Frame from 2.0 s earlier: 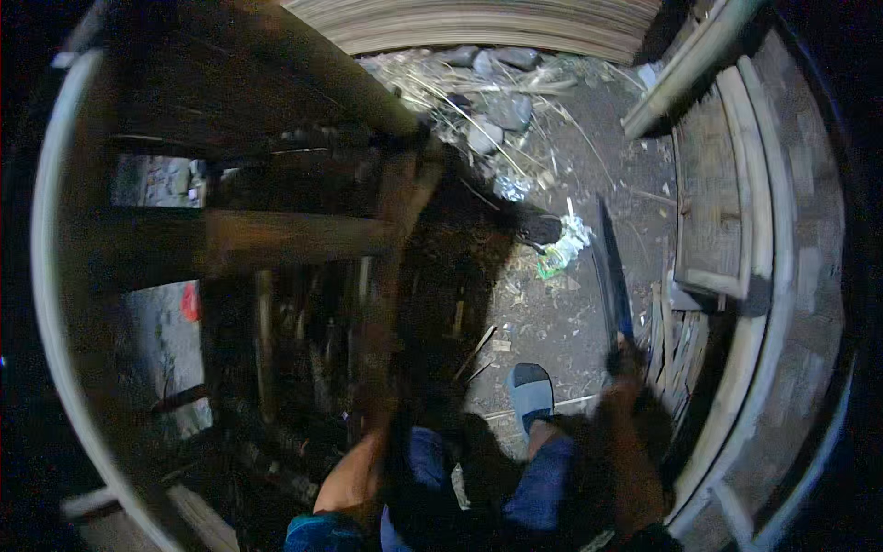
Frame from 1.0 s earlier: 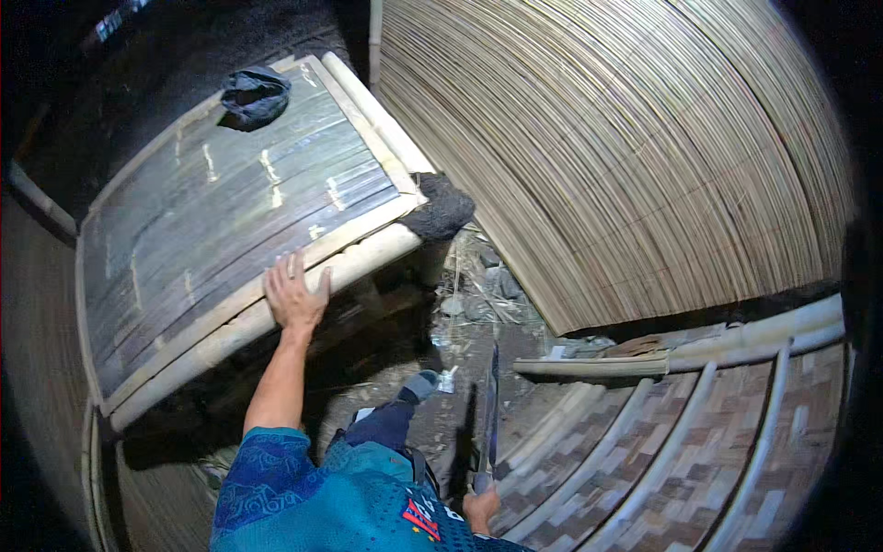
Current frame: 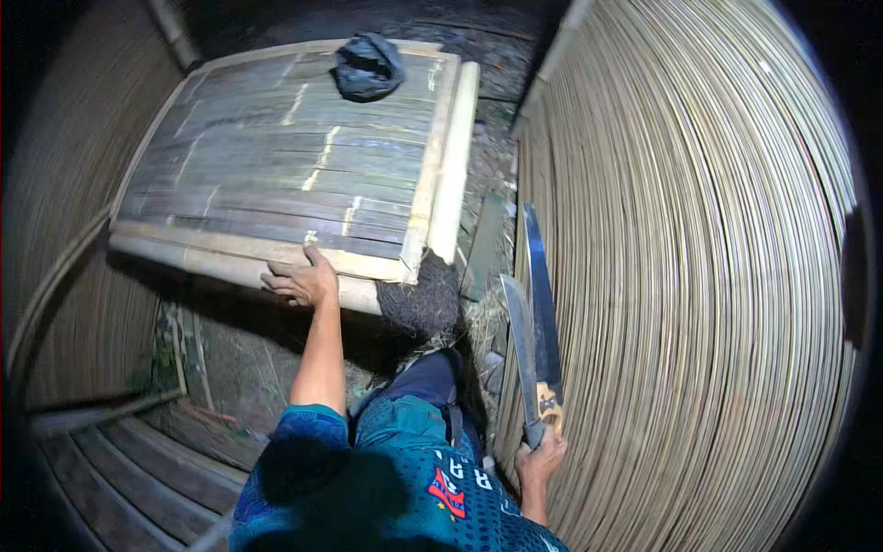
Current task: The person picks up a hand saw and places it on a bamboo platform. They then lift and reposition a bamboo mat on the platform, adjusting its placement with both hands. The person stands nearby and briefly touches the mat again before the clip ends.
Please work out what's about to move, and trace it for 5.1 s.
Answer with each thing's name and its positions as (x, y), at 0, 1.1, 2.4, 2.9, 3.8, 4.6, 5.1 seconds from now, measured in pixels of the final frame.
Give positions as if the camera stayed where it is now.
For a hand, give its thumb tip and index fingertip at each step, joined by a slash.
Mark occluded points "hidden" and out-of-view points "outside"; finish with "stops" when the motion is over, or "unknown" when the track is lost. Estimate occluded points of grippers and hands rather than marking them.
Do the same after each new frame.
hand saw with orange handle: (545, 324) (331, 163) stops
machete with dark handle: (524, 356) (317, 200) (329, 197) stops
bamboo platform table: (283, 159) (283, 159) (283, 159) (263, 162) (264, 152) (308, 155) (313, 154)
left hand: (308, 246)/(266, 266) (294, 273)/(275, 274) (311, 278)/(296, 317) (320, 269)/(310, 321) (331, 286)/(312, 328) (313, 275)/(308, 330) (307, 273)/(298, 329)
right hand: (526, 446)/(538, 433) (403, 197)/(400, 194) (435, 138)/(433, 111) (428, 92)/(434, 73) (430, 94)/(437, 76) (427, 93)/(435, 76) (422, 95)/(429, 78)

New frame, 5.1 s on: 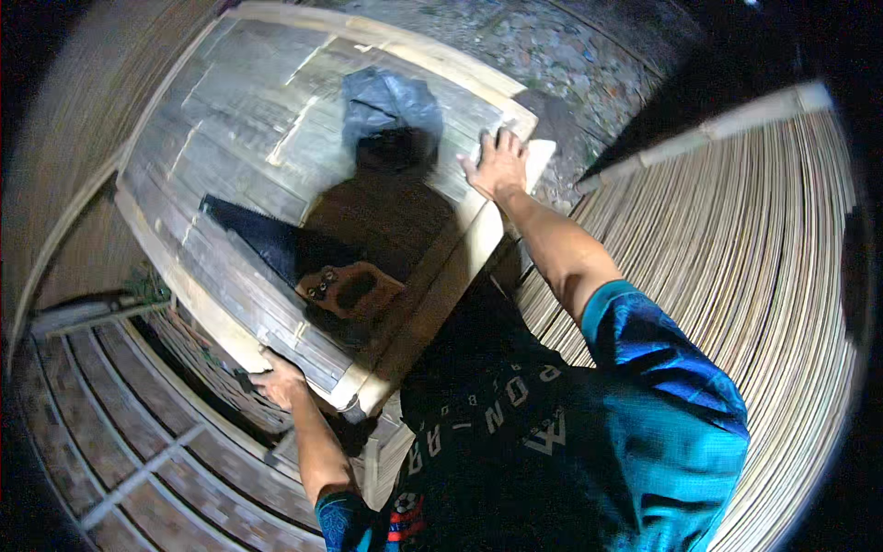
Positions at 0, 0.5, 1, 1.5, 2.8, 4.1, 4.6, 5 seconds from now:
bamboo platform table: (310, 186) (299, 172) (293, 183) (307, 167) (271, 162) stops
left hand: (261, 347)/(249, 379) (258, 348)/(245, 381) (261, 350)/(249, 383) (341, 294)/(306, 300) (503, 103)/(464, 88) (465, 186)/(442, 190) (448, 136)/(456, 161) (458, 13)/(459, 31)
right hand: (464, 159)/(488, 130) (468, 180)/(479, 141) (492, 167)/(487, 139) (466, 183)/(483, 144) (604, 118)/(604, 121) outside outside outside

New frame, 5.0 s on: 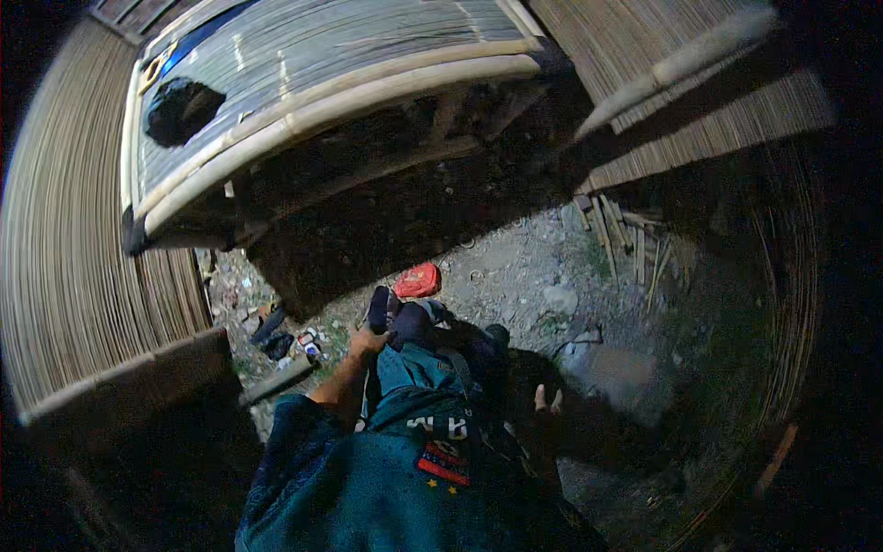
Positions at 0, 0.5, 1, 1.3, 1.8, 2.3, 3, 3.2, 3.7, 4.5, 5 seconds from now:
left hand: (387, 332)/(367, 317) (402, 340)/(381, 339) (422, 375)/(413, 376) (429, 392)/(416, 388) (402, 405)/(399, 406) (431, 398)/(430, 399) (478, 451)/(484, 452) (465, 473)/(472, 475) (469, 432)/(469, 442) (494, 452)/(473, 454) (488, 454)/(473, 457)
right hand: (542, 382)/(555, 386) (583, 348)/(593, 347) (568, 326)/(578, 308) (567, 321)/(580, 301) (562, 329)/(577, 305) (566, 308)/(582, 275) (547, 315)/(558, 304) (572, 329)/(574, 324) (596, 391)/(596, 373) (530, 435)/(549, 414) (530, 432)/(547, 417)

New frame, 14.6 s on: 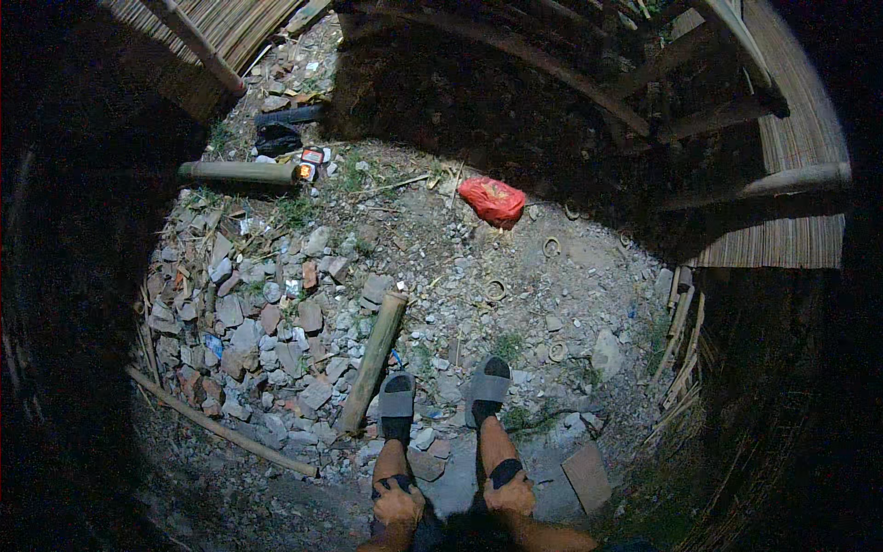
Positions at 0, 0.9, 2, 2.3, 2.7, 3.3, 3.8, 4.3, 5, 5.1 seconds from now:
right hand: (495, 480)/(520, 476) (494, 481)/(523, 475) (494, 478)/(526, 473) (494, 478)/(526, 473) (489, 478)/(521, 474) (487, 479)/(520, 480) (488, 482)/(521, 482) (495, 491)/(529, 490) (513, 513)/(547, 512) (515, 512)/(548, 511)

